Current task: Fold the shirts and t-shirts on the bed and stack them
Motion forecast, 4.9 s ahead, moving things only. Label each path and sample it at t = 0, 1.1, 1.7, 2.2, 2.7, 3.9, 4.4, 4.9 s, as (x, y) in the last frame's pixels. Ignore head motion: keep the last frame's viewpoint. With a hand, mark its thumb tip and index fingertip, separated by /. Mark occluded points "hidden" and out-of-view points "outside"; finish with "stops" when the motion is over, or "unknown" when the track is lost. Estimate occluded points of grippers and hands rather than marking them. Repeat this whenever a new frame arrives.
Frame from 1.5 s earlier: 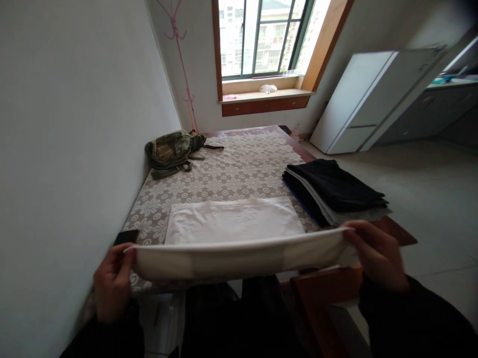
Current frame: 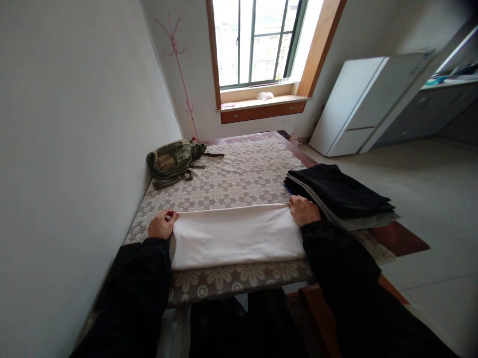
left hand: (176, 215)/(175, 216) (173, 269)/(171, 270) (181, 267)/(174, 271) (176, 265)/(167, 274) (191, 252)/(191, 251) (227, 235)/(226, 220) (236, 228)/(235, 212) (208, 221)/(206, 209)
right hand: (290, 205)/(290, 206) (315, 251)/(316, 253) (308, 256)/(311, 257) (316, 253)/(318, 257) (289, 244)/(286, 241) (254, 227)/(248, 212) (239, 226)/(235, 211) (259, 215)/(259, 203)

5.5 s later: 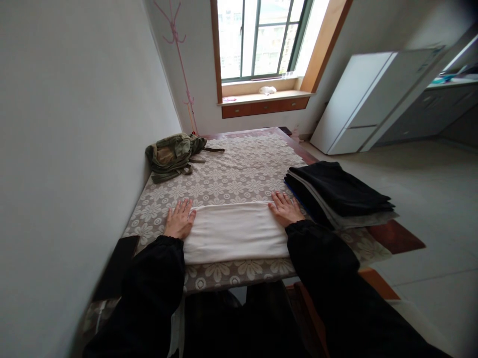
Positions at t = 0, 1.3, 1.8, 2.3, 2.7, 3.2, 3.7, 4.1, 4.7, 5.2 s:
left hand: (193, 212)/(191, 201) (225, 183)/(227, 180) (224, 184)/(227, 180) (228, 186)/(229, 181) (223, 186)/(227, 185) (194, 191)/(198, 189) (197, 197)/(198, 191) stops
right hand: (272, 204)/(272, 194) (229, 183)/(223, 180) (229, 184)/(225, 179) (228, 186)/(223, 181) (231, 188)/(226, 185) (254, 187)/(250, 184) (262, 189)/(262, 182) stops

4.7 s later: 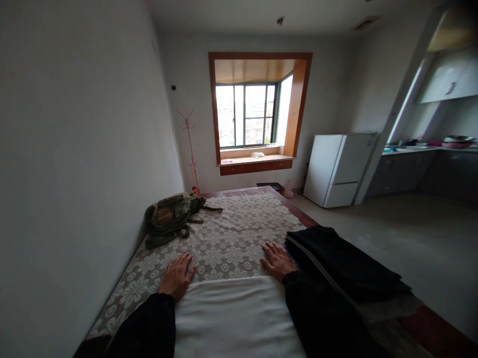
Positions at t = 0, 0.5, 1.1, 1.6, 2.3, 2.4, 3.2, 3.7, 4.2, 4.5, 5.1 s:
left hand: (193, 269)/(192, 258) (194, 269)/(192, 255) (195, 267)/(191, 256) (197, 270)/(193, 257) (209, 281)/(209, 268) (229, 312)/(226, 285) (239, 335)/(234, 293) (242, 354)/(239, 303) (241, 356)/(237, 304) outside/(235, 318) outside/(237, 318)
right hand: (261, 260)/(262, 248) (261, 260)/(262, 248) (263, 255)/(260, 250) (258, 265)/(259, 249) (250, 280)/(249, 259) (241, 315)/(237, 283) (239, 340)/(233, 291) outside/(235, 301) outside/(237, 302) outside/(242, 308) outside/(241, 308)

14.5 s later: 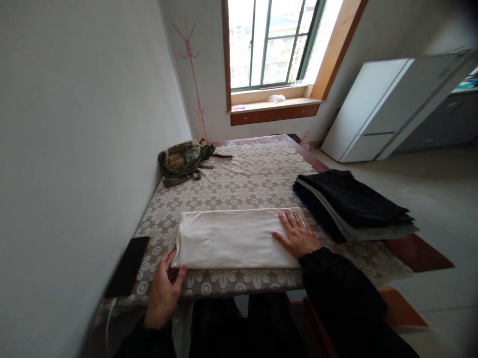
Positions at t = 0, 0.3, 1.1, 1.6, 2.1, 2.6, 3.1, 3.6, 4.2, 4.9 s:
white t-shirt: (240, 238) (240, 238) (240, 238) (242, 238) (254, 238) (270, 237) (280, 237) stops
left hand: (182, 265)/(173, 252) (184, 277)/(173, 260) (170, 284)/(178, 264) (181, 272)/(180, 251) unknown
right hand: (275, 232)/(280, 215) (276, 232)/(280, 215) (276, 232)/(280, 214) (275, 232)/(278, 215) (277, 224)/(261, 218) (281, 230)/(283, 209) (286, 233)/(277, 217) (302, 239)/(294, 217) (306, 240)/(298, 218) (314, 232)/(311, 213)

